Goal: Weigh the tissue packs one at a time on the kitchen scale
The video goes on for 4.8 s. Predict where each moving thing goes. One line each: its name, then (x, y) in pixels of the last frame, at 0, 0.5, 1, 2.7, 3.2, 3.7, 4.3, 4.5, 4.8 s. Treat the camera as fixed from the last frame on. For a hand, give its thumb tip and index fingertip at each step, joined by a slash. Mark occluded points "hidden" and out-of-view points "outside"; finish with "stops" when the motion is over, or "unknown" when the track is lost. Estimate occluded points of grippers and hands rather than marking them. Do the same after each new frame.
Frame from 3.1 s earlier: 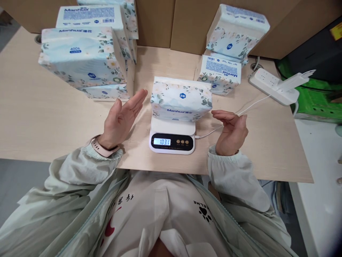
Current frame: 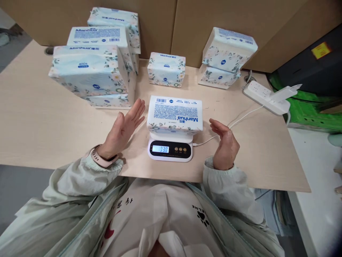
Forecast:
floral Manhua tissue pack: (229, 49) (229, 49) (229, 49) (229, 49) (231, 50) (233, 63) (177, 116) stops
left hand: (119, 109)/(144, 97) (121, 109)/(146, 99) (121, 111)/(148, 102) (174, 21)/outside unknown
right hand: (228, 131)/(213, 121) (231, 132)/(210, 125) (230, 132)/(208, 127) (221, 47)/(217, 43) (259, 56)/(232, 54) (262, 108)/(267, 70) (200, 141)/(200, 123) (227, 137)/(224, 120) (232, 135)/(217, 124)

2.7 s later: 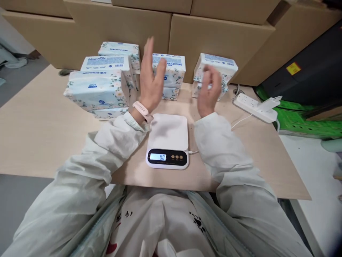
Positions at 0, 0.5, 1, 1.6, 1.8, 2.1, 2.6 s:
floral Manhua tissue pack: (218, 68) (218, 69) (214, 83) (172, 125) stops
right hand: (206, 69)/(204, 65) (241, 74)/(219, 73) (240, 117)/(241, 88) (194, 148)/(195, 131) (218, 144)/(215, 129) (222, 142)/(209, 132) (223, 143)/(206, 133)

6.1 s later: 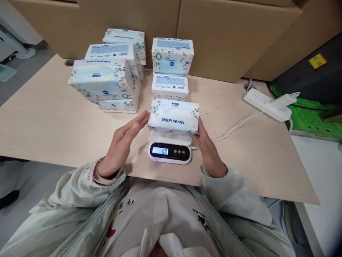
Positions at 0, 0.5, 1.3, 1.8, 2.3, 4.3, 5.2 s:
floral Manhua tissue pack: (174, 118) (173, 68) stops
floral Manhua tissue pack: (101, 79) (101, 79) (101, 79) (101, 79) (101, 79) (142, 96) (171, 117)
left hand: (141, 120)/(149, 110) (119, 106)/(141, 104) (125, 108)/(144, 105) (119, 112)/(141, 108) (119, 119)/(141, 113) (86, 118)/(98, 85) (124, 114)/(140, 102)
right hand: (198, 137)/(198, 114) (219, 130)/(209, 117) (220, 131)/(204, 121) (219, 133)/(204, 121) (215, 137)/(200, 122) (176, 123)/(174, 93) (234, 125)/(212, 121)

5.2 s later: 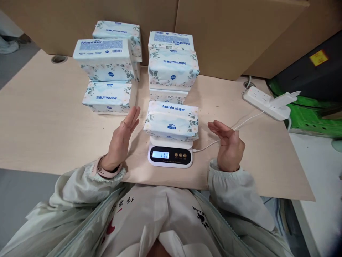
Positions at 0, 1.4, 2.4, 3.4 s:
left hand: (120, 121)/(138, 106) (123, 118)/(140, 112) (122, 115)/(138, 117) (121, 116)/(137, 117)

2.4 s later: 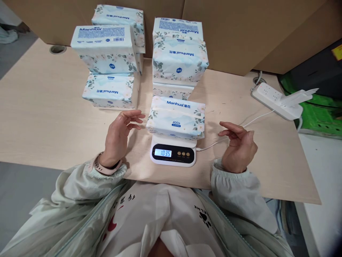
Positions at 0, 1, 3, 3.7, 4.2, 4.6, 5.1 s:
floral Manhua tissue pack: (111, 91) (111, 91) (112, 91) (181, 115) (183, 113) stops
left hand: (123, 111)/(140, 113) (123, 112)/(139, 113) (66, 92)/(89, 98) (154, 141)/(155, 113) (119, 116)/(139, 114) (122, 117)/(142, 117) (121, 117)/(142, 116)
right hand: (253, 130)/(224, 126) (254, 130)/(224, 126) (111, 71)/(128, 90) (205, 146)/(206, 119) (241, 129)/(220, 126) (240, 129)/(216, 137) (244, 129)/(219, 139)

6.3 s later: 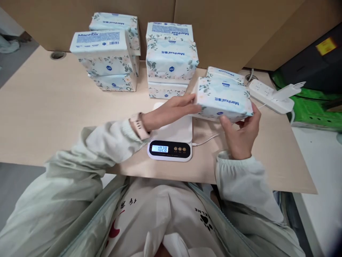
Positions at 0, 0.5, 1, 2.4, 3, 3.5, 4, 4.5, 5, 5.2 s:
floral Manhua tissue pack: (167, 89) (167, 89) (167, 89) (167, 89) (167, 89) (167, 89) (167, 89) (170, 79) (177, 112) (177, 112)
floral Manhua tissue pack: (172, 60) (172, 60) (169, 60) (178, 117) (179, 116) (266, 32) (235, 48) stops
floral Manhua tissue pack: (223, 99) (223, 87) stops
left hand: (205, 112)/(213, 105) (198, 71)/(195, 62) (133, 61)/(159, 62) (125, 113)/(137, 106) (143, 118)/(153, 109) (225, 32)/(233, 57) (179, 35)/(181, 46) (139, 87)/(159, 81) (131, 113)/(143, 106) (125, 110)/(139, 109)
right hand: (217, 118)/(242, 102) (229, 97)/(253, 80) unknown

